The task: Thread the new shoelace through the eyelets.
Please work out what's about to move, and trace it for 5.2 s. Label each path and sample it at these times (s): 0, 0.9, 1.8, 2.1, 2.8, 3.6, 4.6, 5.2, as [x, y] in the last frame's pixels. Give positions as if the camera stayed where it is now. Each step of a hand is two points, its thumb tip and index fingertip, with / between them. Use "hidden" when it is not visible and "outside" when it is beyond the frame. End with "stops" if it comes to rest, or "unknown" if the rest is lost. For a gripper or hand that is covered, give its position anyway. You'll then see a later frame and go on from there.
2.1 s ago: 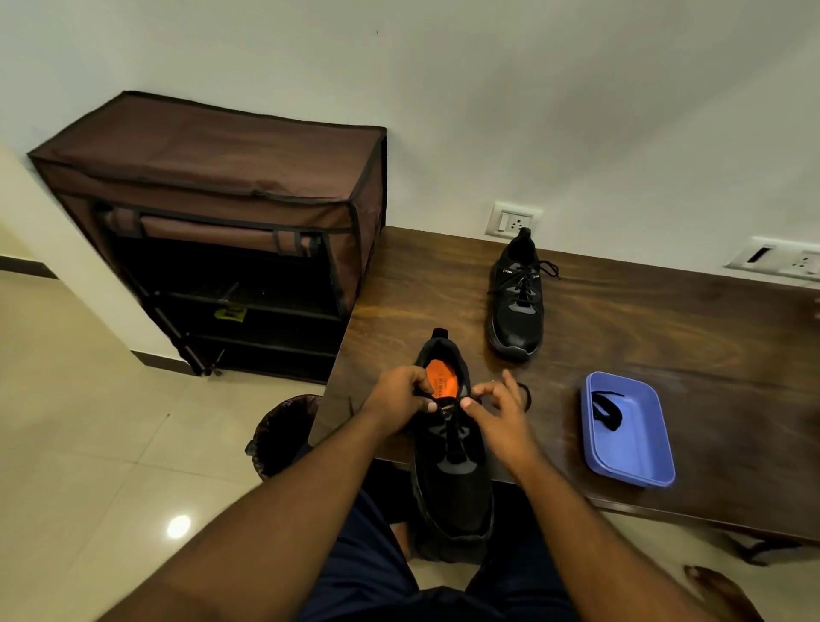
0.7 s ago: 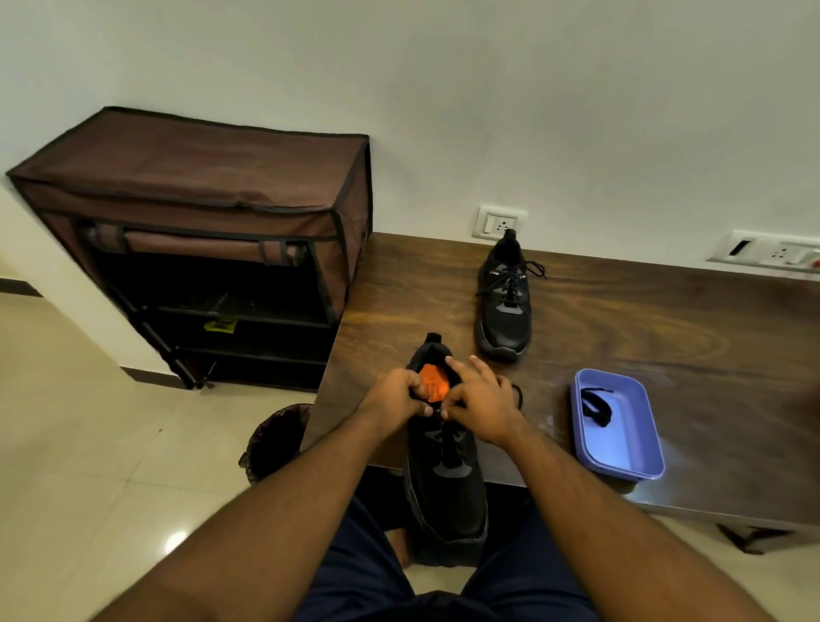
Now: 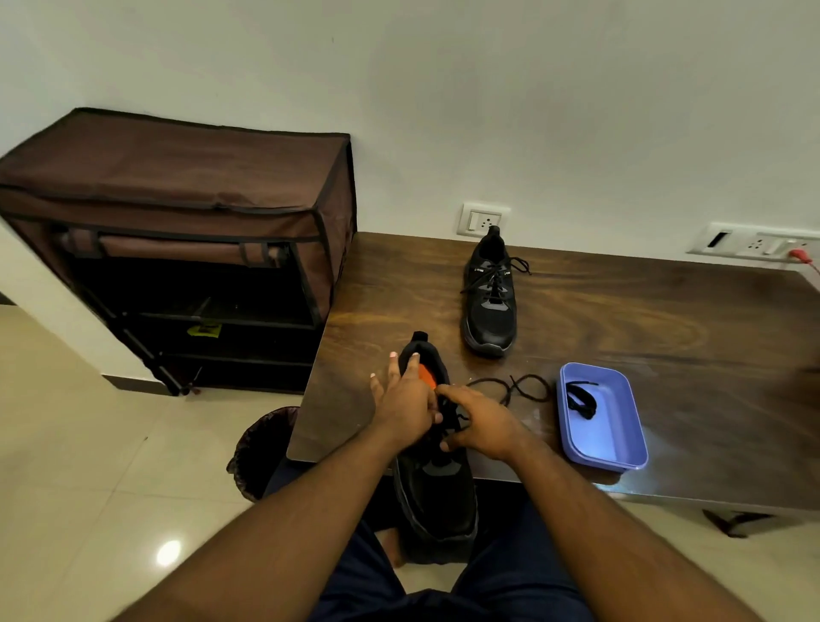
black shoelace: [480, 390] [435, 411] [507, 393] [423, 412] [416, 412] [494, 396] [475, 419] [475, 410]
left hand: [439, 413]/[439, 412] [397, 390]/[400, 384] [443, 400]/[436, 392] [370, 378]/[376, 380] [362, 369]/[373, 365] [412, 447]/[409, 398] [423, 447]/[407, 404] [423, 446]/[407, 404]
right hand: [441, 450]/[431, 389] [441, 449]/[445, 402] [438, 450]/[443, 400] [439, 448]/[443, 402] [436, 447]/[442, 402] [426, 428]/[425, 428] [472, 421]/[464, 422] [507, 387]/[505, 385]

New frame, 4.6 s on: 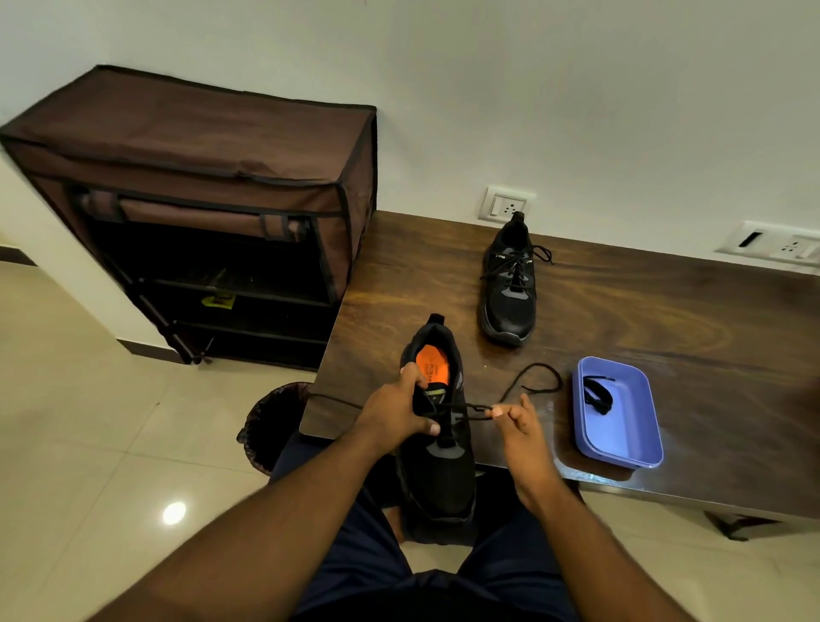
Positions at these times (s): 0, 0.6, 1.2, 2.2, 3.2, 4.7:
black shoelace: [492, 407] [492, 398] [476, 389] [524, 389] [525, 381] [403, 408]
left hand: [438, 431]/[424, 387] [438, 430]/[423, 388] [437, 429]/[422, 386] [440, 430]/[425, 387] [448, 396]/[452, 396] [320, 377]/[326, 380]
right hand: [489, 408]/[481, 409] [527, 377]/[524, 375] [490, 359]/[485, 352] [540, 342]/[572, 318] [449, 443]/[455, 386] [445, 445]/[451, 389]

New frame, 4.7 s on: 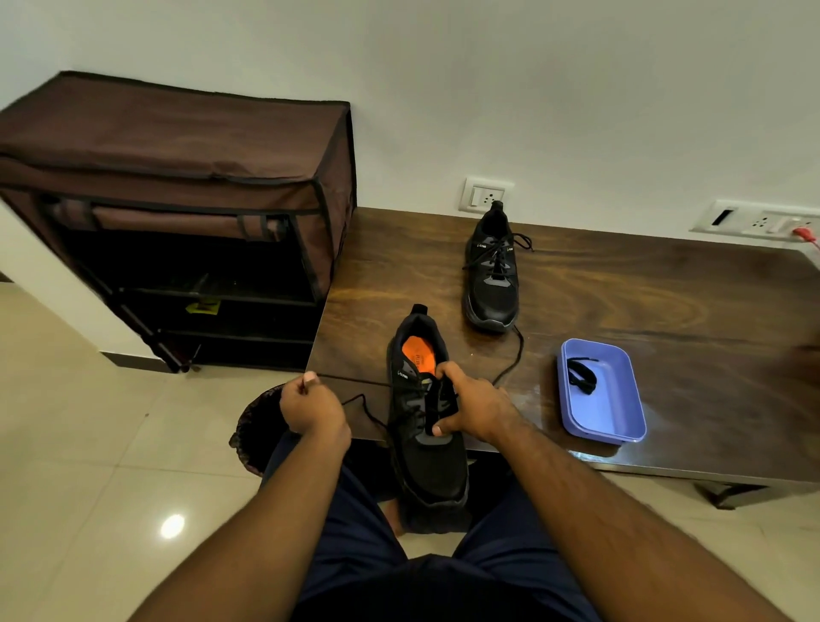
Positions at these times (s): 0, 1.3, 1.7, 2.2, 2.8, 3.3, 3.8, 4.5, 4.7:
black shoelace: [391, 399] [434, 395] [426, 398] [454, 390] [476, 390] [488, 364] [505, 369] stops
left hand: [307, 373]/[313, 376] [423, 441]/[415, 379] [425, 441]/[418, 378] [428, 440]/[420, 376] [425, 427]/[416, 366] [424, 426]/[414, 366] [423, 428]/[413, 367] [424, 388]/[428, 386] [405, 399]/[398, 390]
right hand: [433, 432]/[437, 378] [437, 409]/[433, 409] [426, 409]/[421, 395] [445, 397]/[441, 371] [473, 366]/[481, 329] [541, 304]/[544, 298] [425, 383]/[423, 389] [433, 427]/[426, 369] [435, 429]/[428, 376]

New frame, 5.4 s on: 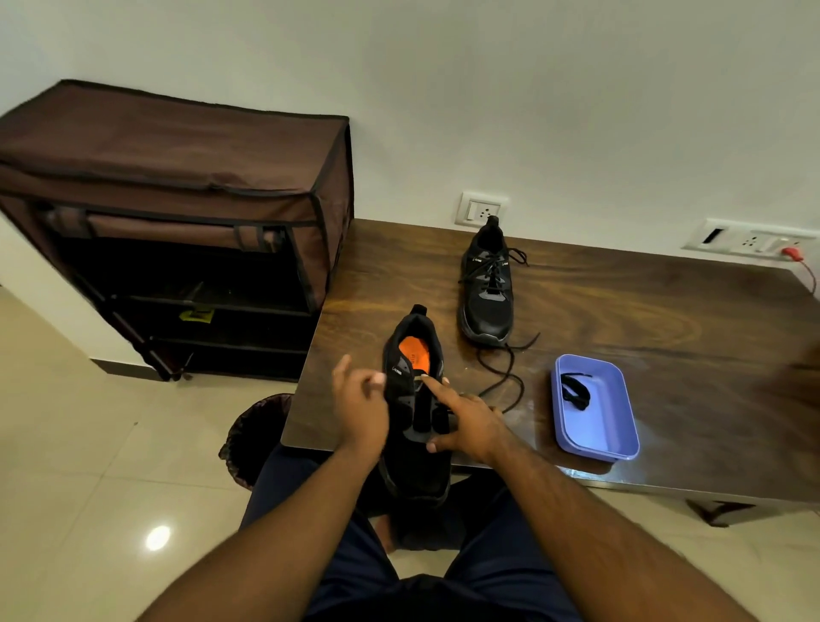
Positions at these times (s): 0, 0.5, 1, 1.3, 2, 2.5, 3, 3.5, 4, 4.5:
black shoelace: [497, 380] [499, 379] [500, 380] [501, 380] [371, 423] [498, 381] stops
left hand: [377, 382]/[380, 380] [418, 392]/[421, 394] [418, 395]/[424, 379] [422, 399]/[423, 388] [247, 413]/[241, 407] [423, 439]/[421, 369] [420, 442]/[432, 378] [421, 444]/[433, 377] [418, 450]/[433, 377] [418, 451]/[434, 377]
right hand: [431, 448]/[424, 372] [426, 451]/[421, 376] [429, 449]/[424, 379] [428, 449]/[424, 378] [429, 447]/[421, 384] [430, 428]/[427, 380] [432, 416]/[429, 422] [447, 427]/[435, 414] [437, 425]/[432, 423] [444, 437]/[442, 406]

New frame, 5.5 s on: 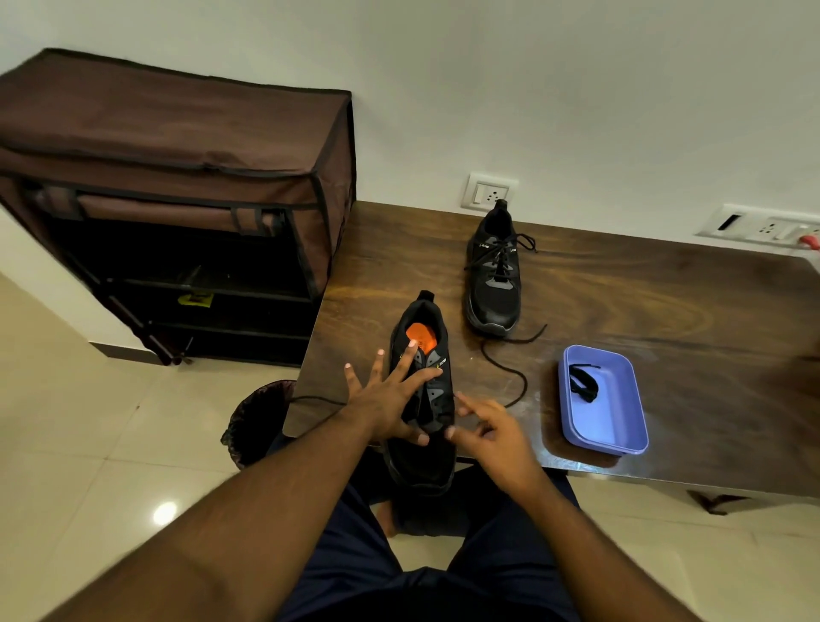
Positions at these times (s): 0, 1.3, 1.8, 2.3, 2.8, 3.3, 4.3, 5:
black shoelace: [505, 372] [504, 373] [487, 394] [504, 373] [490, 378] [507, 372] [481, 358] [474, 363]
left hand: [423, 443]/[438, 368] [422, 442]/[438, 369] [421, 443]/[439, 369] [421, 443]/[438, 369] [426, 439]/[438, 367] [428, 441]/[438, 368] [408, 413]/[417, 411] [428, 401]/[415, 410]
right hand: [451, 428]/[452, 397] [441, 419]/[436, 415] [449, 417]/[460, 384] [447, 411]/[445, 420] [518, 318]/[518, 314] [585, 241]/[594, 251] [416, 434]/[437, 358] [418, 433]/[438, 363]

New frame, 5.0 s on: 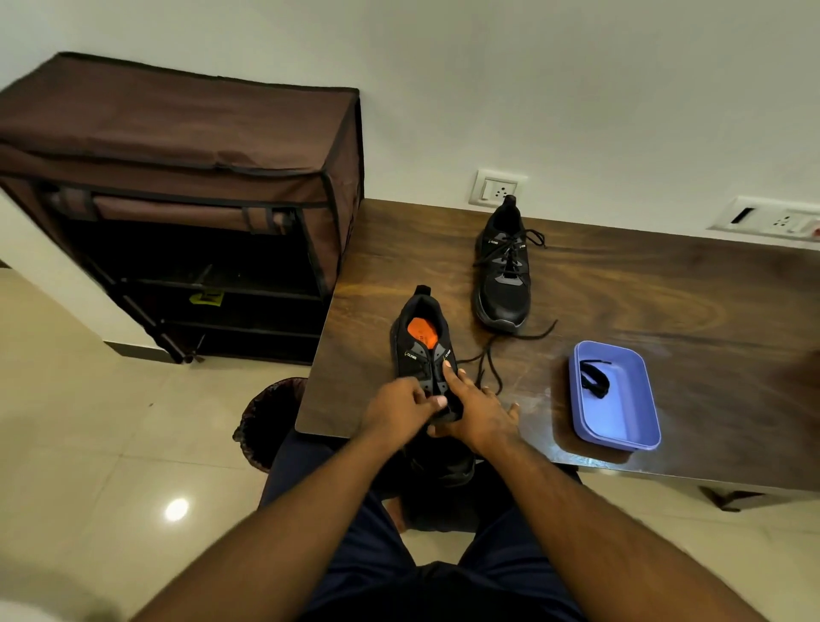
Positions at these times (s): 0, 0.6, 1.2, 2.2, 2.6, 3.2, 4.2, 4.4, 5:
black shoe with orange insole: [430, 382] [430, 384] [429, 384] [429, 385] [423, 387] [421, 385] [417, 386] [417, 387] [438, 421]
black shoelace: [484, 359] [482, 363] [470, 368] [469, 366] [470, 368] [467, 369] [465, 372] [458, 371] [479, 344]
left hand: [438, 397]/[425, 406] [428, 401]/[415, 412] [418, 383]/[403, 397] [402, 389]/[394, 404] [406, 428]/[401, 437] [418, 422]/[419, 419] [387, 438]/[392, 453] [388, 384]/[401, 396] [523, 262]/[527, 295]
right hand: [429, 428]/[448, 360] [428, 428]/[446, 360] [428, 429]/[445, 361] [427, 431]/[444, 361] [424, 437]/[436, 365] [436, 409]/[447, 379] [446, 397]/[451, 380] [445, 393]/[440, 376] [503, 198]/[520, 159]

